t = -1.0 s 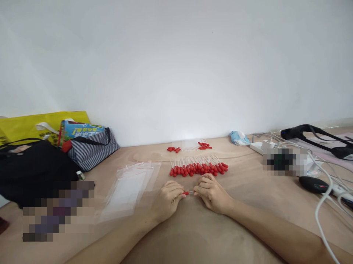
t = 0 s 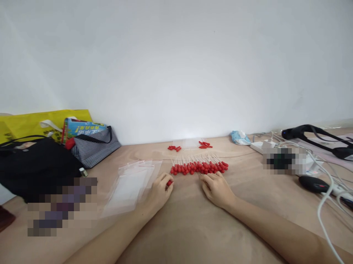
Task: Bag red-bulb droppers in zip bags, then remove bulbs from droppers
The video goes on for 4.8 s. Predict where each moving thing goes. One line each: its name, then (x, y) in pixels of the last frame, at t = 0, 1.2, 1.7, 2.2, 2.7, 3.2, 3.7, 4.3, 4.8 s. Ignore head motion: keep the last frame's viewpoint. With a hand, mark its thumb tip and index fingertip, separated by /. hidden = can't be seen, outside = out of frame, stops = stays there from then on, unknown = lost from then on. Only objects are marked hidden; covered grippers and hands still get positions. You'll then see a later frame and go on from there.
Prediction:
red rubber bulb: (172, 170) (169, 166) (184, 193) (184, 196) (186, 198) (185, 199) (164, 180) (168, 184) (169, 184)
clear glass dropper tube: hidden (171, 152) (196, 191) (194, 196) (194, 198) (194, 199) (202, 174) (199, 182) (198, 184)
left hand: (171, 183)/(174, 185) (169, 169)/(168, 174) (180, 195)/(182, 195) (188, 199)/(190, 192) (188, 201)/(188, 201) (184, 199)/(185, 202) (164, 181)/(167, 176) (171, 192)/(171, 182) (175, 187)/(171, 179)
right hand: (204, 182)/(202, 184) (209, 176)/(206, 176) (199, 198)/(194, 186) (197, 198)/(192, 194) (196, 198)/(194, 199) (200, 197)/(197, 199) (208, 181)/(201, 174) (197, 184)/(196, 184) (194, 190)/(196, 184)

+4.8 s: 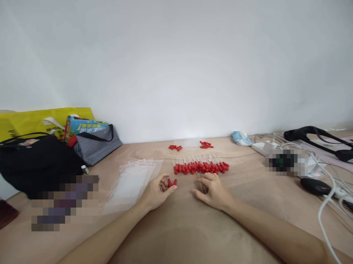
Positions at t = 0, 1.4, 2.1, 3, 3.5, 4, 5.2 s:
red rubber bulb: (176, 171) (181, 181) (188, 194) (188, 200) (160, 180) (167, 182) (167, 184)
clear glass dropper tube: hidden (193, 171) (195, 193) (196, 199) (203, 175) (202, 183) hidden
left hand: (175, 186)/(171, 178) (177, 183)/(177, 185) (190, 197)/(192, 190) (189, 201)/(189, 204) (160, 180)/(164, 173) (169, 178)/(166, 174) (176, 161)/(174, 161)
right hand: (195, 190)/(197, 184) (206, 186)/(205, 169) (198, 195)/(194, 193) (200, 199)/(198, 200) (211, 182)/(203, 176) (205, 180)/(202, 182) (205, 180)/(204, 181)

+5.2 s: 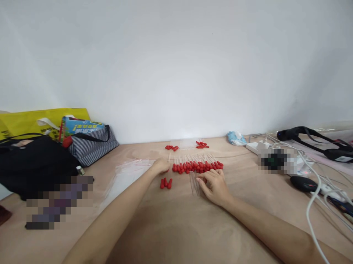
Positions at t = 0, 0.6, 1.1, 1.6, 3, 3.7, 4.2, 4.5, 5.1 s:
red rubber bulb: hidden (177, 189) (180, 189) (180, 194) (160, 185) hidden hidden hidden hidden
red rubber bulb: hidden hidden hidden hidden (174, 169) (178, 167) (171, 170) (179, 190) (180, 191)
clear glass dropper tube: (169, 158) (187, 186) (188, 189) (188, 193) (196, 184) hidden hidden hidden hidden
clear glass dropper tube: hidden hidden hidden hidden hidden hidden (181, 162) (189, 190) (190, 191)
left hand: (172, 162)/(170, 162) (179, 189)/(178, 192) (182, 192)/(183, 187) (180, 195)/(181, 198) (158, 175)/(161, 181) (184, 167)/(184, 163) (169, 174)/(169, 167) (174, 193)/(178, 187) (175, 192)/(179, 190)
right hand: (199, 180)/(198, 180) (192, 193)/(187, 183) (192, 190)/(188, 188) (192, 194)/(192, 195) (197, 185)/(197, 181) (203, 177)/(200, 178) (202, 179)/(204, 166) (194, 194)/(190, 182) (193, 194)/(192, 192)

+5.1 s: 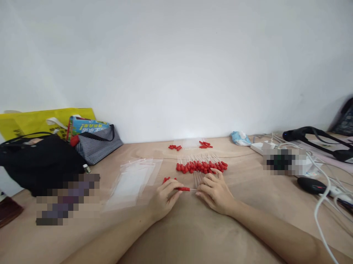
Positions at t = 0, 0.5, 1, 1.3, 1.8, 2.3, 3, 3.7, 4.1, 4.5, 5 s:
red rubber bulb: (184, 189) (184, 192) (186, 196) (165, 182) (161, 177) (161, 180) hidden hidden hidden hidden hidden
red rubber bulb: hidden hidden hidden hidden hidden (178, 168) (181, 172) (184, 176) (188, 184) (189, 191) (191, 196)
clear glass dropper tube: (194, 190) (193, 192) (194, 196) (210, 184) (206, 186) hidden hidden hidden hidden hidden hidden
clear glass dropper tube: hidden hidden hidden hidden hidden hidden hidden (197, 170) (199, 185) (198, 190) (198, 195)
left hand: (180, 191)/(184, 189) (187, 194)/(190, 191) (186, 196)/(187, 201) (170, 183)/(174, 187) (162, 179)/(162, 176) (164, 175)/(166, 180) (192, 169)/(192, 165) (180, 180)/(184, 178) (182, 187)/(187, 185) (192, 194)/(194, 188) (190, 197)/(192, 200)
right hand: (197, 193)/(197, 191) (197, 193)/(193, 192) (199, 197)/(197, 198) (211, 185)/(208, 186) (215, 181)/(212, 183) (204, 182)/(203, 185) (211, 174)/(209, 176) (207, 180)/(206, 166) (201, 188)/(199, 178) (201, 190)/(197, 188) (202, 194)/(200, 195)

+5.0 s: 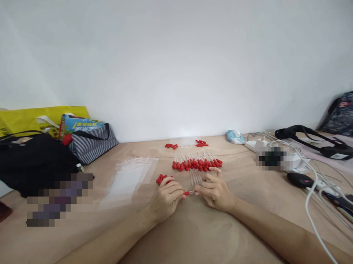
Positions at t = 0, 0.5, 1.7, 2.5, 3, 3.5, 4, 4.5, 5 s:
red rubber bulb: (186, 194) (171, 183) (162, 178) hidden hidden hidden hidden hidden hidden
red rubber bulb: hidden hidden hidden hidden hidden hidden (186, 187) (182, 188) (156, 166)
clear glass dropper tube: (193, 192) (203, 179) hidden hidden hidden hidden hidden hidden hidden
clear glass dropper tube: hidden hidden hidden hidden hidden (176, 154) (193, 187) (197, 188) (201, 172)
left hand: (185, 194)/(187, 197) (174, 186)/(177, 187) (169, 178)/(166, 176) (181, 161)/(175, 165) (178, 163)/(176, 159) (175, 158)/(172, 165) (185, 187)/(187, 188) (181, 189)/(182, 193) (157, 170)/(158, 166)
right hand: (197, 191)/(195, 192) (204, 180)/(201, 180) (193, 184)/(193, 178) (200, 174)/(198, 174) (202, 175)/(198, 175) (202, 175)/(200, 169) (194, 189)/(190, 185) (203, 185)/(200, 187) (209, 176)/(203, 174)

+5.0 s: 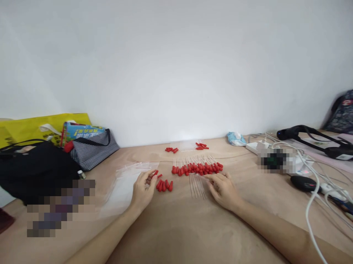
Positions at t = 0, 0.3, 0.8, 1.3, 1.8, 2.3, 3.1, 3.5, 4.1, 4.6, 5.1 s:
red rubber bulb: (155, 173) (160, 175) (159, 172) (157, 168) (154, 185) (154, 185) (154, 185) (154, 185) hidden hidden hidden
red rubber bulb: hidden hidden hidden hidden (174, 171) (174, 169) (183, 193) (186, 196) (163, 178) (158, 179) hidden
clear glass dropper tube: (202, 177) (200, 186) hidden hidden hidden hidden hidden hidden hidden hidden hidden
clear glass dropper tube: hidden hidden hidden hidden hidden hidden (192, 191) (192, 196) (204, 175) (206, 187) hidden
left hand: (156, 177)/(158, 172) (161, 177)/(161, 175) (159, 170)/(159, 168) (158, 169)/(157, 172) (157, 175)/(152, 183) (179, 170)/(171, 173) (183, 194)/(180, 196) (188, 197)/(188, 198) (161, 179)/(166, 177) (160, 181)/(157, 180) (169, 170)/(166, 175)
right hand: (209, 182)/(203, 179) (203, 182)/(198, 182) (193, 193)/(193, 183) (198, 185)/(197, 181) (199, 181)/(199, 182) (201, 182)/(199, 182) (194, 195)/(189, 187) (195, 196)/(191, 196) (210, 179)/(204, 177) (210, 183)/(207, 185) (204, 193)/(201, 183)

